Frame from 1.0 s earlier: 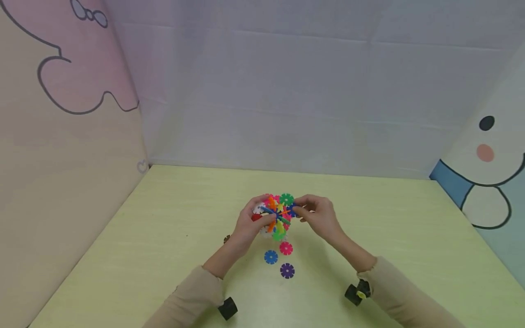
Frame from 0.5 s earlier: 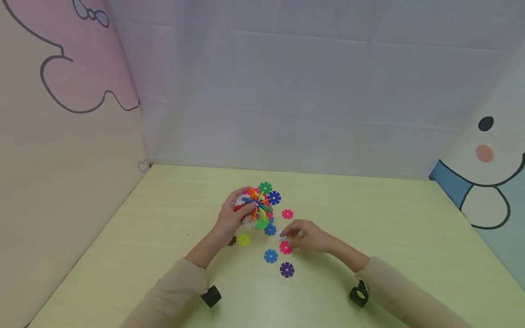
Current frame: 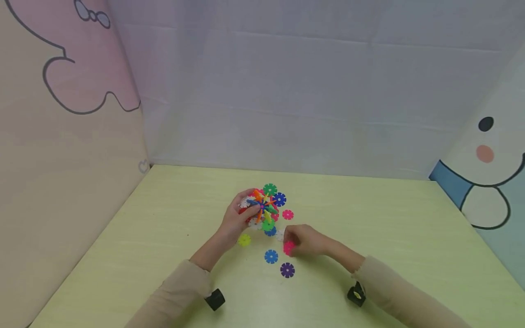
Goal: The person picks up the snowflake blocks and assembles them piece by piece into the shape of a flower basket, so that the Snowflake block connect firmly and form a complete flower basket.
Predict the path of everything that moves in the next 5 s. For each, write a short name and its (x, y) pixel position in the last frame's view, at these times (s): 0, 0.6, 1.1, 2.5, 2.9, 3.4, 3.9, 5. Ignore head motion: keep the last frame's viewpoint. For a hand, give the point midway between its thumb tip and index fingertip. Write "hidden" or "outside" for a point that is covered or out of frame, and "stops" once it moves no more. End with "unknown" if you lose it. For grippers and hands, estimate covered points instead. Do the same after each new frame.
multicolored snowflake block basket: (261, 210) (273, 211) (277, 213) (278, 219) (267, 217) (261, 214) (266, 213) (277, 212)
dark blue snowflake block: (280, 199) (292, 200) (295, 200) (288, 201) (276, 199) (268, 195) (274, 195) (279, 192)
pink snowflake block: (289, 248) (301, 216) (299, 213) (295, 211) (285, 210) (277, 204) (283, 204) (290, 198)
purple snowflake block: (287, 270) (287, 270) (287, 270) (287, 270) (287, 270) (287, 270) (296, 236) (298, 211)
left hand: (255, 197) (267, 200) (272, 202) (274, 204) (262, 201) (254, 198) (260, 198) (270, 200)
right hand: (286, 250) (297, 215) (296, 212) (294, 210) (291, 213) (285, 269) (294, 240) (295, 209)

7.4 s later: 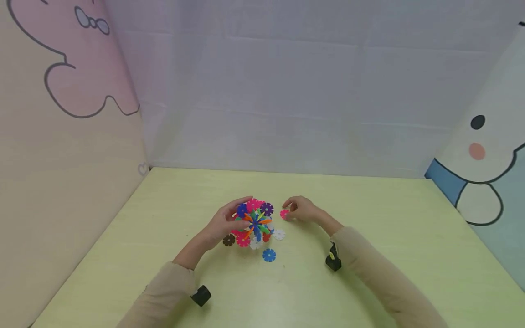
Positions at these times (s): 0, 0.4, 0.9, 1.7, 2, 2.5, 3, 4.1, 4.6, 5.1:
multicolored snowflake block basket: (254, 223) (258, 222) (264, 216) (272, 221) (271, 222) (273, 222) (263, 231) (249, 224) (258, 222) (262, 221)
dark blue snowflake block: (242, 210) (246, 209) (250, 203) (260, 210) (258, 210) (259, 212) (249, 224) (233, 218) (243, 217) (246, 219)
pink snowflake block: (253, 205) (257, 204) (261, 196) (270, 202) (269, 202) (267, 203) (255, 215) (239, 209) (248, 207) (251, 208)
purple snowflake block: (267, 210) (271, 208) (276, 198) (282, 203) (281, 202) (279, 200) (266, 209) (249, 204) (258, 201) (261, 201)
pink snowflake block: (285, 214) (289, 214) (294, 208) (292, 213) (290, 214) (289, 210) (277, 215) (262, 208) (270, 205) (273, 205)
white snowflake block: (279, 234) (279, 234) (279, 234) hidden hidden hidden hidden (285, 235) (283, 216) (285, 214)
left hand: (250, 210) (254, 210) (259, 203) (269, 209) (268, 209) (265, 207) (264, 216) (248, 210) (256, 207) (260, 208)
right hand: (283, 213) (285, 215) (290, 207) (290, 211) (288, 210) (287, 206) (277, 211) (282, 235) (281, 215) (283, 213)

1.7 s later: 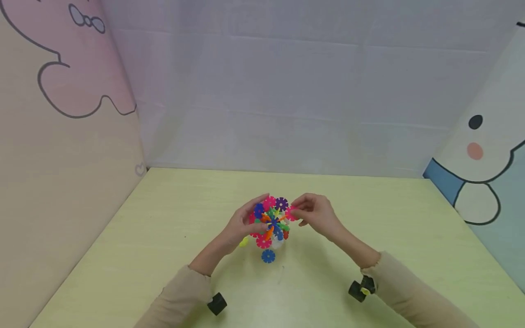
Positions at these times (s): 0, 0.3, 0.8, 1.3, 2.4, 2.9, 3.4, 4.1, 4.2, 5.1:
multicolored snowflake block basket: (271, 222) (270, 223) (272, 222) (262, 232) (248, 225) (257, 223) (261, 222) (267, 218) (266, 218) (256, 226)
dark blue snowflake block: (259, 210) (257, 211) (258, 213) (248, 225) (232, 219) (241, 218) (245, 220) (253, 223) (252, 222) (249, 243)
pink snowflake block: (269, 203) (268, 203) (266, 203) (254, 216) (238, 210) (247, 208) (250, 209) (253, 210) (253, 210) (240, 225)
purple snowflake block: (281, 204) (280, 203) (278, 201) (265, 210) (248, 205) (257, 202) (260, 202) (263, 199) (263, 199) (246, 212)
pink snowflake block: (291, 214) (289, 214) (288, 211) (276, 216) (261, 209) (269, 205) (272, 206) (276, 200) (276, 200) (259, 207)
white snowflake block: hidden hidden hidden hidden (284, 236) (282, 217) (284, 215) (284, 210) (284, 209) (271, 212)
left hand: (268, 210) (267, 210) (264, 208) (263, 217) (247, 211) (255, 208) (259, 209) (263, 210) (264, 209) (253, 216)
right hand: (289, 211) (287, 211) (286, 207) (276, 211) (281, 236) (280, 216) (282, 214) (282, 208) (283, 208) (274, 215)

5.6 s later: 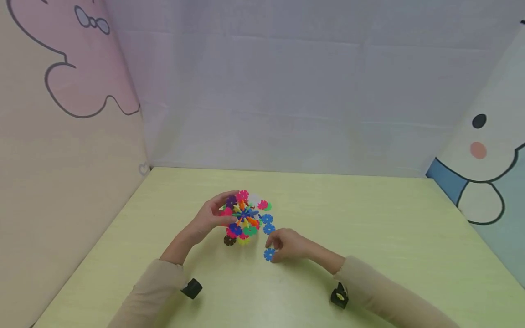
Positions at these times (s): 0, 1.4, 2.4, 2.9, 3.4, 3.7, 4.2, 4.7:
multicolored snowflake block basket: (243, 215) (267, 218) (268, 220) (270, 221) (274, 232) (268, 231) (235, 221) (236, 226)
dark blue snowflake block: (235, 230) (262, 235) (267, 239) (270, 239) (281, 251) (275, 250) (241, 238) (243, 241)
pink snowflake block: (227, 214) (251, 218) (251, 223) (255, 224) (262, 245) (257, 246) (224, 237) (226, 241)
purple snowflake block: (231, 201) (254, 207) (255, 211) (258, 212) hidden hidden hidden hidden
pink snowflake block: (243, 196) (264, 199) (266, 201) (269, 202) (263, 218) (256, 219) (220, 209) (224, 213)
white snowflake block: (254, 200) (276, 203) (277, 204) (280, 205) (273, 213) (266, 213) (230, 203) (233, 208)
blue snowflake block: (270, 254) (287, 212) (286, 211) (287, 211) (282, 216) (277, 215) (243, 206) (246, 210)
left hand: (237, 205) (261, 211) (265, 212) (268, 213) (271, 217) (263, 218) (228, 210) (231, 213)
right hand: (268, 254) (287, 211) (285, 210) (286, 210) (283, 214) (277, 213) (267, 228) (271, 232)

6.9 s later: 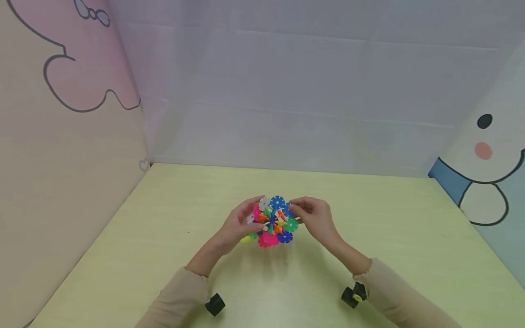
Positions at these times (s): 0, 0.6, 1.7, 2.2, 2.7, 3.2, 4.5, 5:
multicolored snowflake block basket: (272, 221) (274, 221) (279, 214) (285, 213) (298, 208) (322, 201) (355, 217) (353, 216)
dark blue snowflake block: (285, 237) (288, 237) (292, 226) (297, 223) (309, 216) hidden hidden hidden
pink snowflake block: (267, 240) (270, 239) (278, 233) (284, 231) (299, 223) (321, 215) (348, 229) (347, 230)
purple snowflake block: hidden hidden (264, 218) (271, 220) (286, 215) (309, 204) hidden hidden
pink snowflake block: (258, 210) (260, 211) (262, 206) (266, 208) (282, 204) (307, 195) (338, 207) (337, 206)
white snowflake block: (265, 203) (267, 203) (269, 198) (272, 198) (287, 194) (311, 188) (344, 201) (344, 201)
blue snowflake block: (277, 203) (279, 203) (281, 196) (284, 195) (298, 191) (321, 185) (355, 200) (354, 201)
blue snowflake block: (288, 210) (290, 210) (293, 201) (295, 199) (309, 195) (331, 189) (364, 207) (365, 208)
left hand: (264, 211) (266, 211) (269, 209) (274, 210) (287, 205) (309, 198) (339, 211) (312, 206)
right hand: (287, 207) (289, 208) (291, 214) (297, 210) (311, 203) (334, 196) (366, 214) (367, 204)

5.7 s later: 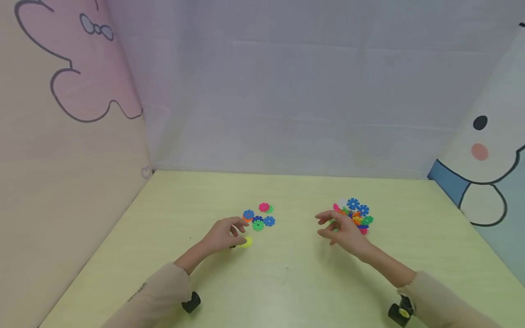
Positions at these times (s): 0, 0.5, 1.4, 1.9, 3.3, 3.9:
brown snowflake block: (233, 245) (232, 242) (231, 241) (233, 247) (267, 221) (271, 225)
yellow snowflake block: (247, 241) (247, 241) (247, 241) (246, 242) (278, 223) (278, 226)
left hand: (246, 234) (230, 243) (228, 244) (232, 246) (266, 219) (272, 223)
right hand: (315, 226) (296, 231) (260, 234) (248, 240) (277, 222) (276, 226)

